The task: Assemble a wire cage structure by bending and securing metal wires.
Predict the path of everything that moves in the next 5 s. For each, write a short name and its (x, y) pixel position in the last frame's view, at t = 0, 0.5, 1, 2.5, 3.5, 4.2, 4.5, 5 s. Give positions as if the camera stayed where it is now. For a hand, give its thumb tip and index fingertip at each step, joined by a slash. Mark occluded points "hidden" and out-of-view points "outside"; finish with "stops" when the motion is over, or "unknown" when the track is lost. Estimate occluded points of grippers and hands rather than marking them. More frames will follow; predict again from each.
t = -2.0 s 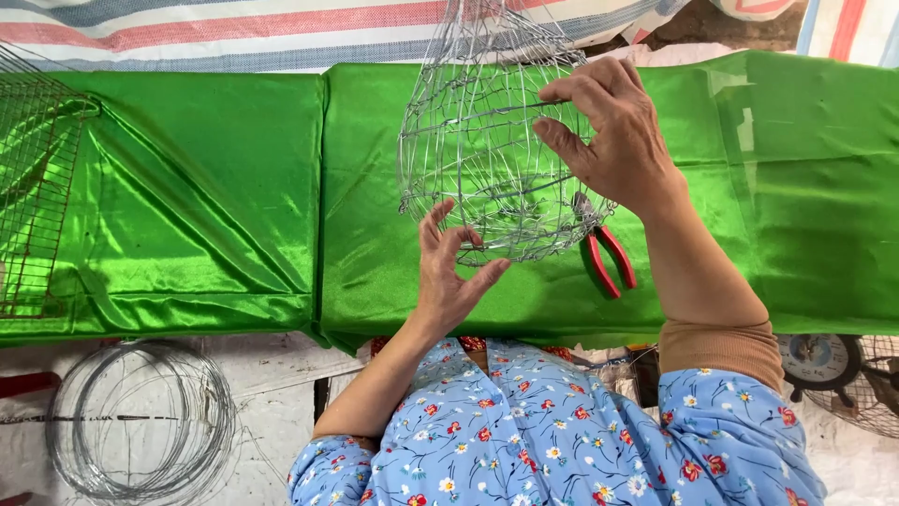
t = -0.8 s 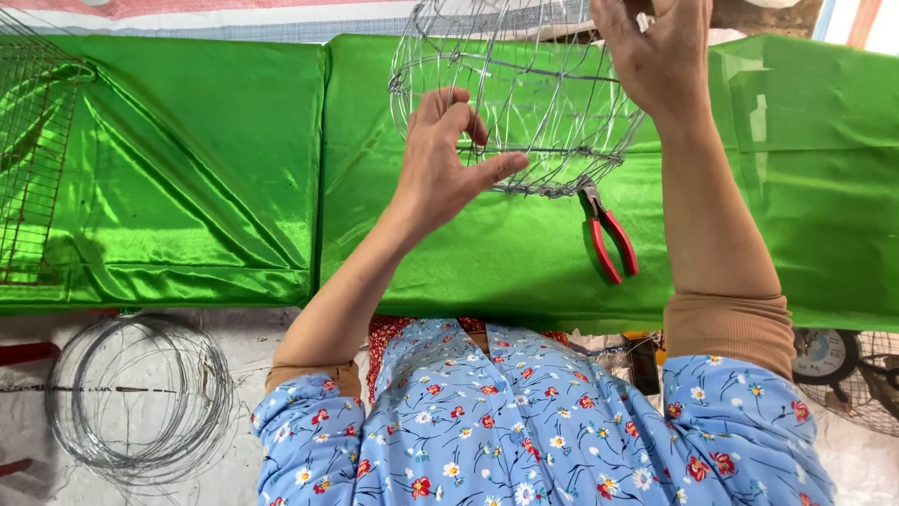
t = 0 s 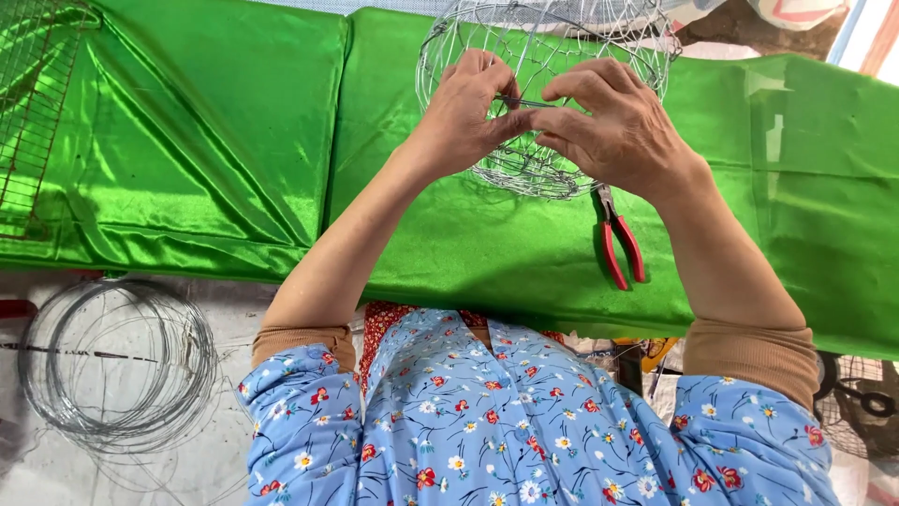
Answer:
round silver wire cage: (545, 77) (544, 84) (543, 115) (550, 119) (542, 123) (545, 123) (539, 120) (548, 127)
left hand: (539, 116)/(514, 106) (536, 131)/(506, 140) (530, 187)/(498, 193) (531, 205)/(498, 218) (528, 208)/(492, 224) (525, 205)/(492, 222) (519, 203)/(485, 218) (517, 224)/(485, 235)
right hand: (536, 137)/(537, 115) (538, 156)/(554, 158) (555, 215)/(571, 195) (514, 266)/(516, 272) (555, 243)/(549, 244) (535, 246)/(539, 243) (519, 272)/(521, 264) (558, 237)/(551, 239)

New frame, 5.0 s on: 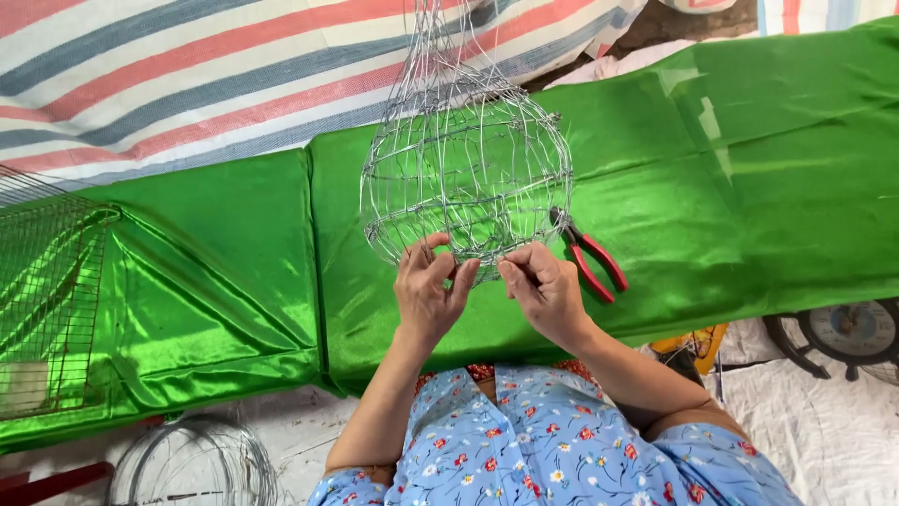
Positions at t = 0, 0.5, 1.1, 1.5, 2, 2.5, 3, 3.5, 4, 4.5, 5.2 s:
round silver wire cage: (468, 177) (473, 176) (470, 176) (462, 174) (455, 175) (451, 173) (454, 158) (456, 158) (453, 154) (444, 102) (466, 118)
left hand: (473, 264)/(452, 282) (481, 261)/(454, 277) (481, 246)/(451, 261) (475, 235)/(449, 249) (442, 225)/(443, 220) (433, 213)/(421, 195) (460, 225)/(455, 215) (473, 221)/(461, 201) (489, 230)/(457, 201) (466, 187)/(446, 172) (464, 174)/(425, 139)
right hand: (505, 265)/(501, 268) (497, 273)/(497, 278) (485, 290)/(497, 293) (501, 250)/(497, 243) (471, 255)/(470, 223) (465, 213)/(469, 190) (464, 170)/(468, 146) (483, 177)/(481, 154) (484, 198)/(481, 177) (490, 106)/(499, 102) (473, 163)/(506, 112)

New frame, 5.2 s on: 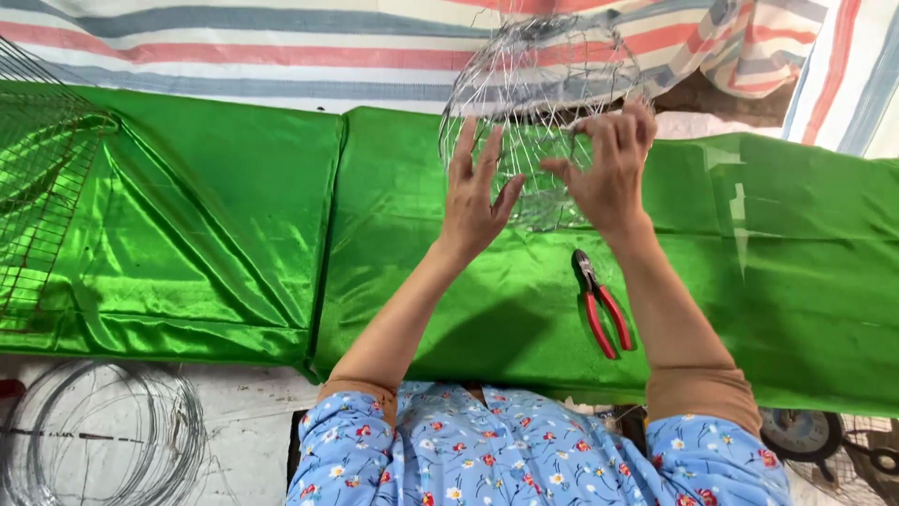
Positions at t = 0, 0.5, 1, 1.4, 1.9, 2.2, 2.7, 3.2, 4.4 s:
round silver wire cage: (542, 119) (444, 168) (463, 182) (463, 179) (468, 177) (470, 174) (475, 172) (479, 168) (508, 176)
left hand: (521, 172)/(500, 127) (415, 202)/(405, 210) (421, 238)/(417, 248) (424, 232)/(421, 236) (470, 246)/(427, 235) (478, 250)/(432, 229) (474, 253)/(427, 238) (473, 254)/(425, 241) (451, 267)/(417, 245)
right hand: (533, 164)/(578, 125) (462, 261)/(473, 213) (502, 216)/(493, 193) (487, 224)/(489, 199) (481, 223)/(491, 203) (481, 225)/(496, 180) (476, 247)/(470, 236) (472, 254)/(461, 251) (609, 109)/(586, 82)

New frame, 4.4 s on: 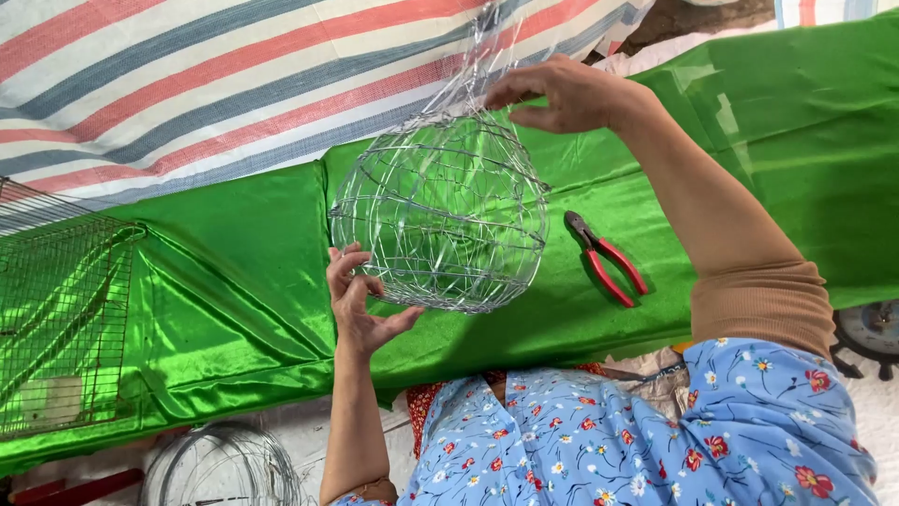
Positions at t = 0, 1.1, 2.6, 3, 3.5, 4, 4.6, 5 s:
round silver wire cage: (441, 208) (444, 218) (448, 216) (439, 213) (418, 220) stops
left hand: (416, 306)/(384, 293) (400, 320)/(375, 300) (427, 316)/(393, 306) (438, 303)/(400, 300) (445, 298)/(399, 289) (417, 289)/(401, 271) (443, 296)/(425, 286) (435, 294)/(420, 288)
right hand: (511, 118)/(483, 101) (509, 111)/(452, 126) (496, 92)/(490, 81) (470, 206)/(461, 213) (425, 279)/(430, 279) (440, 285)/(449, 272) (447, 274)/(462, 258) (451, 268)/(465, 258)

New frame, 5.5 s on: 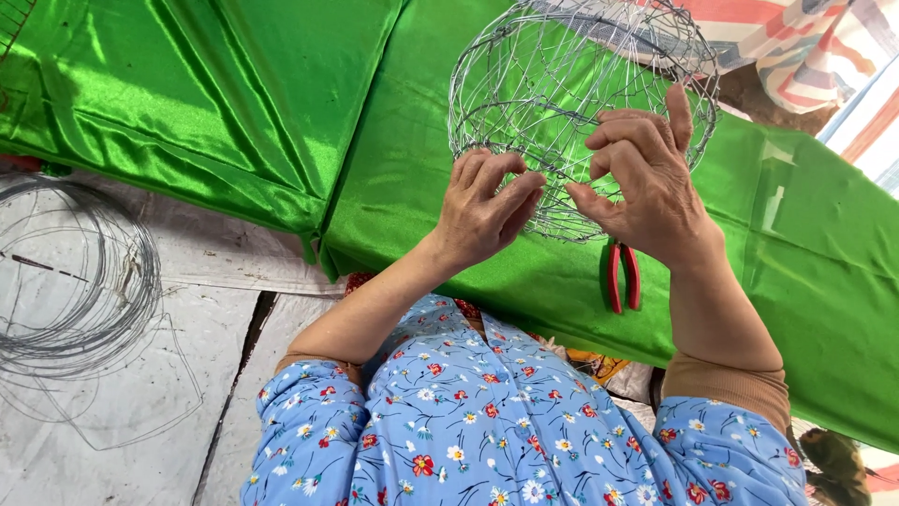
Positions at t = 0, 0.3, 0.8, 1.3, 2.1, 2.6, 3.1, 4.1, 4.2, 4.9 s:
left hand: (540, 187)/(539, 179) (533, 201)/(531, 178) (542, 192)/(542, 197) (543, 207)/(544, 203) (529, 216)/(531, 218) (530, 216)/(530, 226) (529, 218)/(525, 233) (531, 222)/(524, 228) (531, 225)/(524, 229) (528, 212)/(527, 218)
right hand: (566, 183)/(599, 175) (561, 183)/(589, 165) (546, 181)/(561, 165) (533, 201)/(565, 179) (539, 208)/(557, 195) (545, 202)/(559, 205) (547, 203)/(559, 207) (543, 212)/(564, 194) (547, 209)/(563, 195) (546, 199)/(555, 197)

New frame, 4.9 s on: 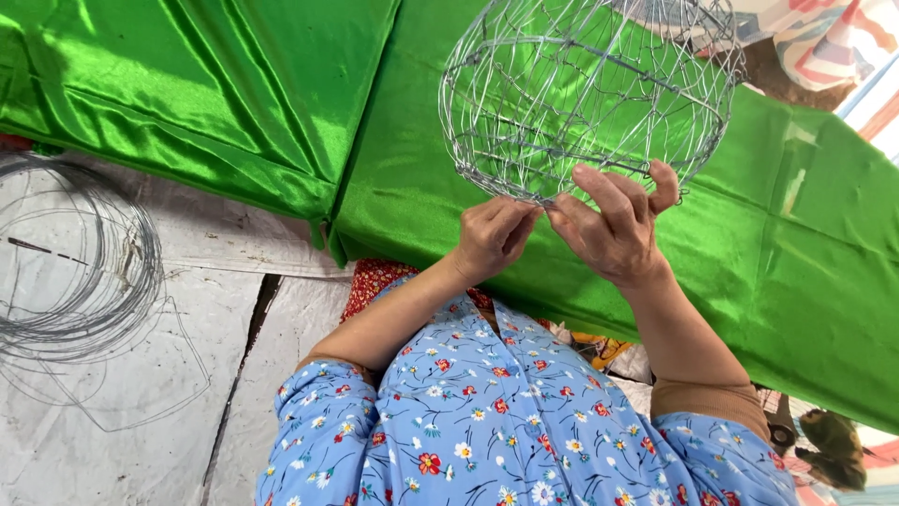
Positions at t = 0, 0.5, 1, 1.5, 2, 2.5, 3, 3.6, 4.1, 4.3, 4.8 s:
round silver wire cage: (589, 84) (602, 73) (625, 77) (613, 68) (614, 68) (607, 68) (612, 70) (607, 73) stops
left hand: (535, 207)/(534, 213) (517, 172)/(526, 134) (572, 127)/(560, 117) (563, 102)/(548, 100) (574, 125)/(550, 128) (579, 137)/(554, 137) (577, 131)/(550, 128) (583, 118)/(555, 119) (587, 119)/(559, 119) (593, 124)/(565, 124) (589, 125)/(564, 126)
right hand: (555, 196)/(565, 194) (565, 193)/(579, 170) (617, 126)/(605, 129) (714, 40)/(711, 31) outside outside outside (571, 158)/(585, 142) (573, 144)/(569, 148) (581, 146)/(573, 155) (575, 150)/(567, 157)

